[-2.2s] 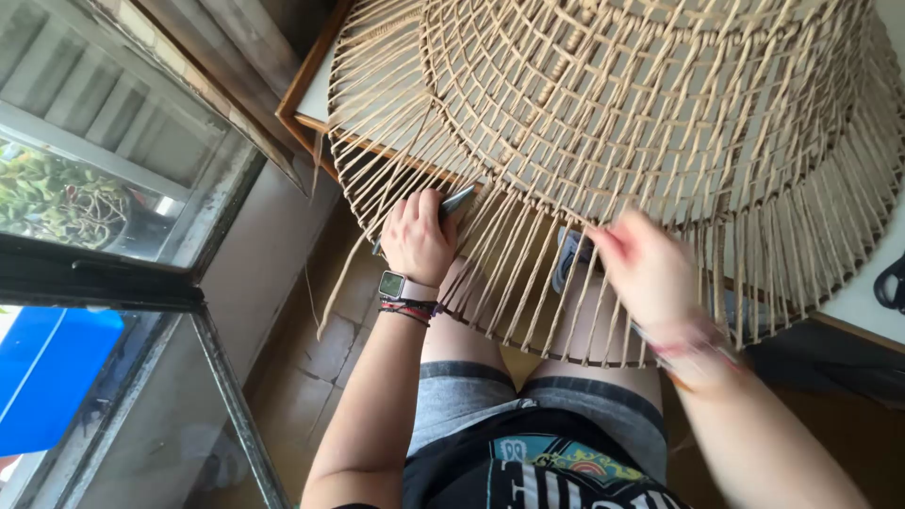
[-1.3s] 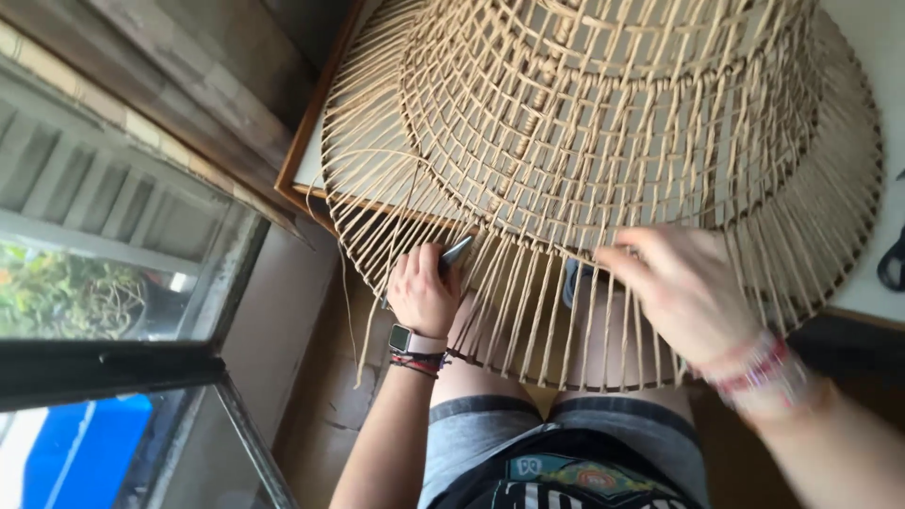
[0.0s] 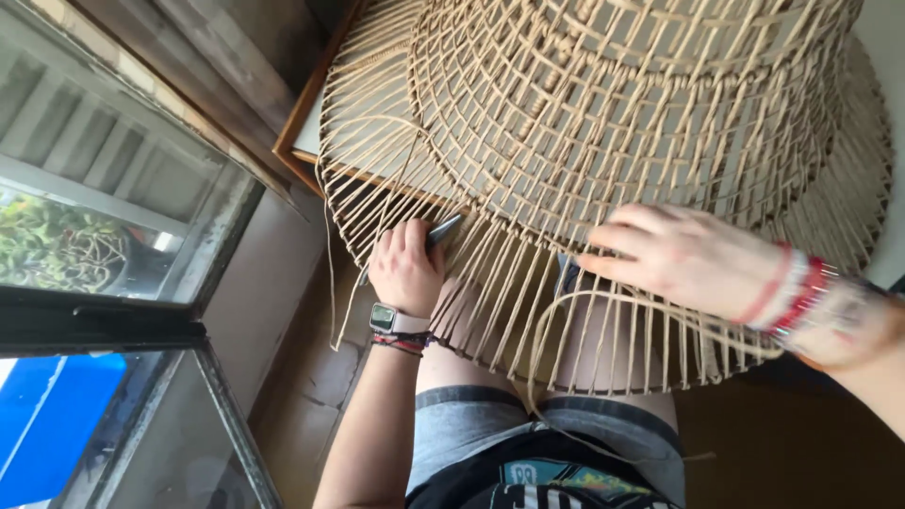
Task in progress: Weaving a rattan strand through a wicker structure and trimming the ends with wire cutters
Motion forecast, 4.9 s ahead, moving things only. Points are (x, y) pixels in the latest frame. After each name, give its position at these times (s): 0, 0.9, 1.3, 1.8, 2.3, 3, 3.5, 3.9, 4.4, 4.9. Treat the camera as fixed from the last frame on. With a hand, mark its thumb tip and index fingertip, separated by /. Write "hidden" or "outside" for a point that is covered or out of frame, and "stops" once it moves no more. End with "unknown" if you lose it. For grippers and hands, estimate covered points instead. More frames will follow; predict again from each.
woven wicker lampshade: (605, 148) (612, 146) (625, 151) (625, 147) (623, 151) (619, 150) (622, 149) (624, 149) (620, 145) (617, 154)
long rattan strand: (622, 297) (655, 318) (585, 292) (698, 308) (542, 238) (539, 238) (682, 305) (539, 237) (653, 288) (573, 252)
pointed metal weaving tool: (440, 232) (444, 232) (445, 231) (446, 229) (444, 231) (443, 235) (446, 229) (443, 230) (443, 230) (368, 136)
left hand: (437, 238)/(428, 233) (444, 243)/(434, 230) (447, 242)/(434, 229) (444, 234)/(437, 226) (441, 234)/(434, 231) (444, 249)/(433, 231) (443, 239)/(434, 224) (444, 236)/(437, 225) (451, 233)/(437, 227) (400, 155)/(409, 153)
right hand: (663, 264)/(584, 259) (755, 376)/(717, 377) (568, 281)/(560, 275) (775, 414)/(761, 397) (539, 286)/(565, 282) (595, 267)/(564, 269) (735, 370)/(781, 390) (597, 256)/(563, 263) (695, 369)/(696, 369) (589, 271)/(596, 265)

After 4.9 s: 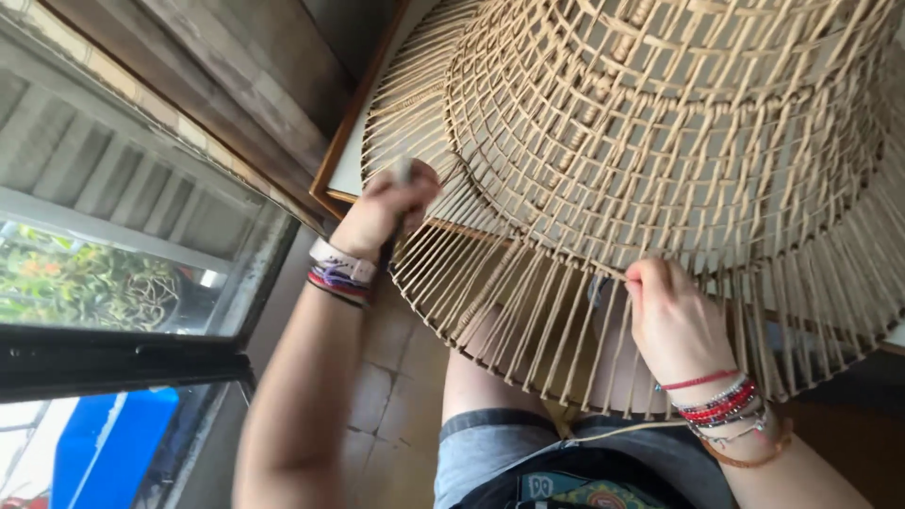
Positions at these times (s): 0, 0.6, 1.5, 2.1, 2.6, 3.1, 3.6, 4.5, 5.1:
long rattan strand: (608, 270) (614, 280) (694, 297) (710, 290) (699, 286) (701, 291) (750, 304) (650, 416) (609, 376)
pointed metal weaving tool: (403, 174) (489, 268) (489, 261) (487, 274) (514, 273) (493, 263) (466, 234) (527, 402) (376, 341)
left hand: (434, 189)/(442, 187) (506, 278)/(486, 259) (507, 263)/(480, 262) (509, 277)/(479, 261) (497, 261)/(535, 224) (501, 259)/(472, 218) (479, 235)/(459, 188) (542, 428)/(563, 406) (388, 347)/(370, 367)
right hand: (626, 288)/(633, 282) (634, 287)/(636, 313) (744, 323)/(764, 348) (734, 304)/(742, 304) (742, 301)/(745, 321) (755, 309)/(739, 298) (811, 332)/(805, 333) (744, 451)/(741, 441) (787, 414)/(794, 409)

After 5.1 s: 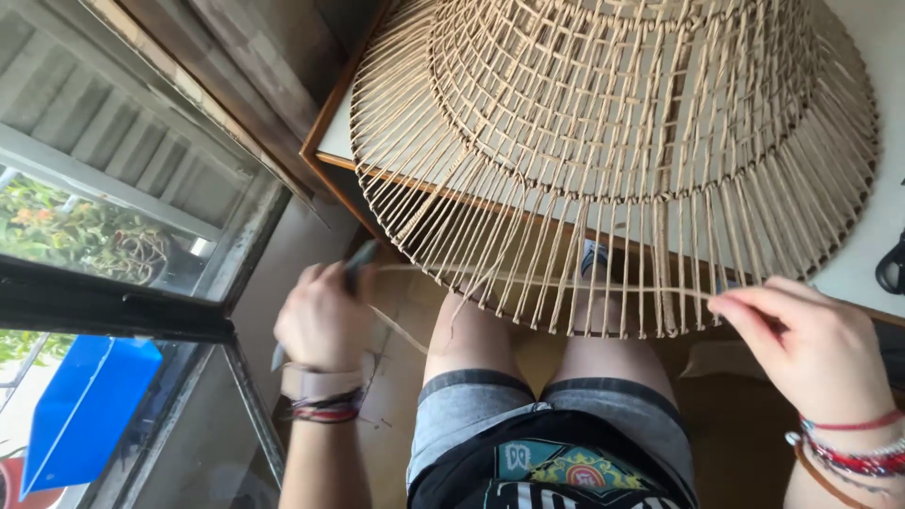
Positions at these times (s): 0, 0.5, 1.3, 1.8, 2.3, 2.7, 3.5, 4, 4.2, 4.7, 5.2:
woven wicker lampshade: (615, 113) (615, 113) (615, 113) (615, 113) (615, 113) (615, 113) (615, 113) (589, 120) (602, 120) stops
long rattan strand: (566, 283) (590, 258) (554, 282) (494, 258) (511, 241) (486, 217) (509, 210) (600, 229) (473, 192) (449, 187) (557, 229)
pointed metal weaving tool: (356, 263) (332, 248) (447, 283) (534, 311) (487, 266) hidden hidden hidden hidden hidden hidden
yellow and black pliers: hidden hidden hidden hidden hidden (532, 322) (572, 248) (693, 312) (659, 299) (608, 248) (617, 254)
left hand: (367, 267)/(350, 289) (336, 258)/(325, 252) (461, 282)/(452, 284) (547, 322)/(549, 326) (518, 267)/(528, 276) (495, 237)/(504, 237) (515, 166)/(514, 159) (518, 197)/(532, 175) (587, 214)/(583, 213) (556, 181)/(544, 186) (584, 229)/(555, 155)
right hand: (718, 305)/(725, 303) (710, 295)/(711, 290) (633, 294)/(640, 288) (592, 321)/(587, 319) (568, 336)/(556, 327) (552, 361)/(527, 321) (579, 292)/(540, 275) (707, 354)/(721, 324) (668, 339)/(651, 314) (615, 283)/(581, 286) (637, 278)/(637, 276)

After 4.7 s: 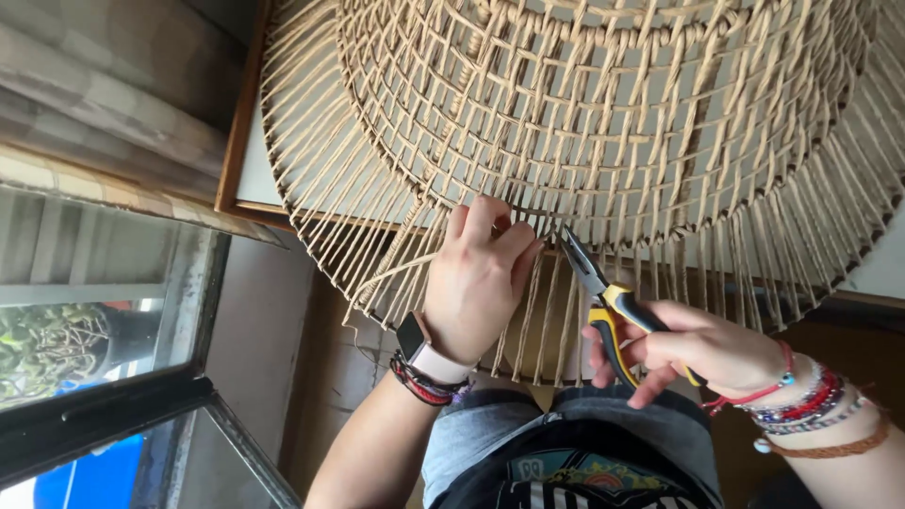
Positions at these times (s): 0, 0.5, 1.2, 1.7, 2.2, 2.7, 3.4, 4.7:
woven wicker lampshade: (591, 130) (584, 132) (611, 130) (611, 130) (594, 122) (605, 144) (550, 157) (589, 150)
long rattan strand: (403, 267) (544, 266) (616, 272) (443, 250) (637, 236) (571, 266) (351, 182) (390, 187)
yellow and black pliers: (611, 303) (620, 292) (686, 315) (650, 296) (775, 294) (691, 338) (566, 321) (607, 317)
left hand: (538, 238)/(523, 242) (579, 283)/(531, 203) (628, 315)/(612, 285) (578, 240)/(569, 245) (577, 267)/(525, 214) (474, 256)/(433, 168) (473, 245)/(469, 242) (507, 247)/(500, 254)
right hand: (626, 353)/(584, 352) (648, 326)/(647, 318) (712, 349)/(677, 360) (677, 335)/(631, 338) (802, 330)/(820, 300) (713, 374)/(703, 338) (581, 373)/(543, 362) (622, 354)/(592, 362)

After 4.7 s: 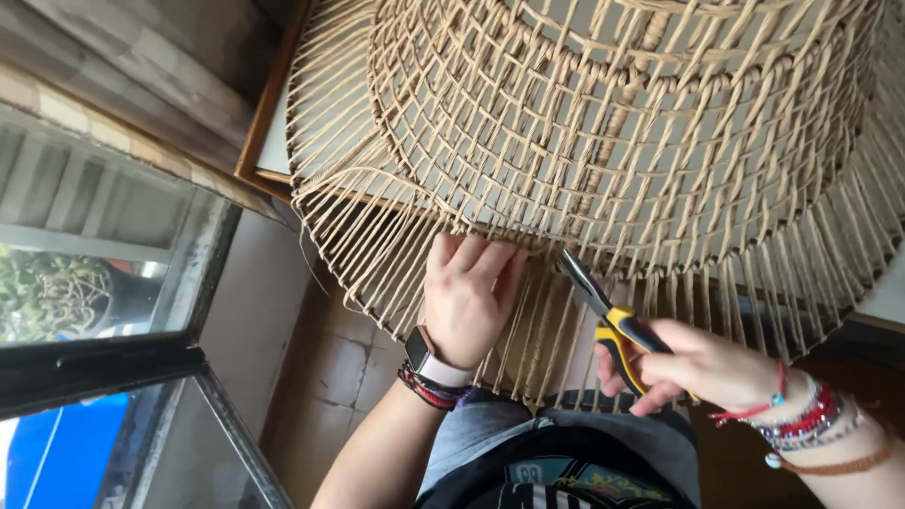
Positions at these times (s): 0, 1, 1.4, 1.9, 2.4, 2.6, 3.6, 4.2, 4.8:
woven wicker lampshade: (608, 158) (615, 155) (614, 157) (614, 157) (614, 157) (614, 157) (617, 154) (647, 152) (641, 153)
long rattan strand: (410, 185) (636, 280) (587, 270) (425, 193) (628, 291) (613, 265) (595, 273) (699, 267) (644, 273)
yellow and black pliers: (615, 324) (777, 355) (669, 347) (653, 320) (711, 349) (689, 330) (697, 298) (887, 295) hidden
left hand: (522, 250)/(515, 256) (536, 276)/(488, 213) (577, 286)/(572, 291) (580, 270)/(551, 258) (637, 300)/(614, 280) (612, 279)/(593, 287) (593, 314)/(553, 245) (550, 287)/(534, 234) (494, 304)/(489, 317)
right hand: (629, 361)/(599, 368) (815, 390)/(811, 350) (690, 382)/(660, 381) (680, 359)/(655, 368) (730, 389)/(722, 361) (717, 373)/(674, 368) (756, 299)/(746, 285) outside/(903, 273) (669, 312)/(695, 274)

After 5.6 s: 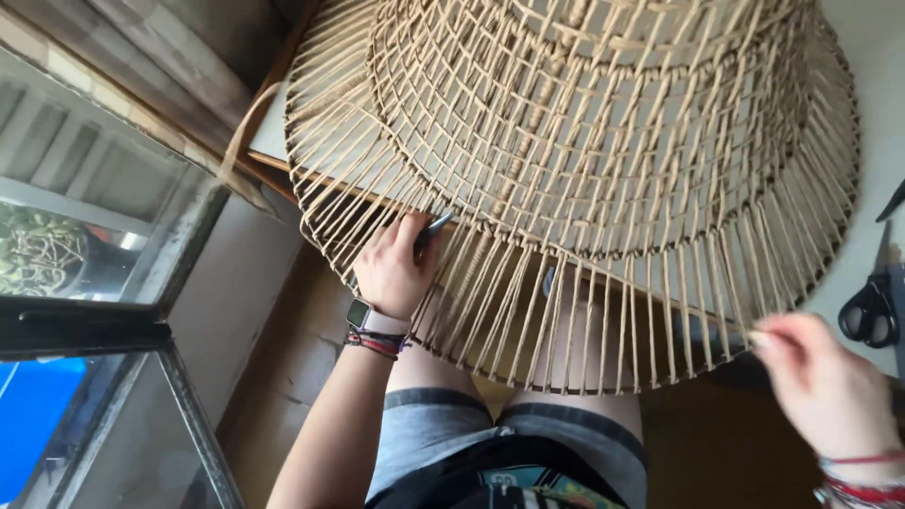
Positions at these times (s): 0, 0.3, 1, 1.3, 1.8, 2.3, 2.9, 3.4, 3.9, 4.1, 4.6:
long rattan strand: (658, 297) (549, 253) (555, 248) (624, 288) (640, 295) (555, 249) (628, 286) (636, 292) (607, 277) (608, 279) (637, 290)
right hand: (760, 345)/(766, 328) (546, 257)/(568, 275) (568, 261)/(590, 277) (669, 330)/(694, 306) (706, 350)/(730, 370) (571, 262)/(580, 262) (674, 316)/(705, 289) (703, 333)/(735, 343) (646, 310)/(691, 343) (647, 324)/(666, 287) (692, 335)/(712, 351)

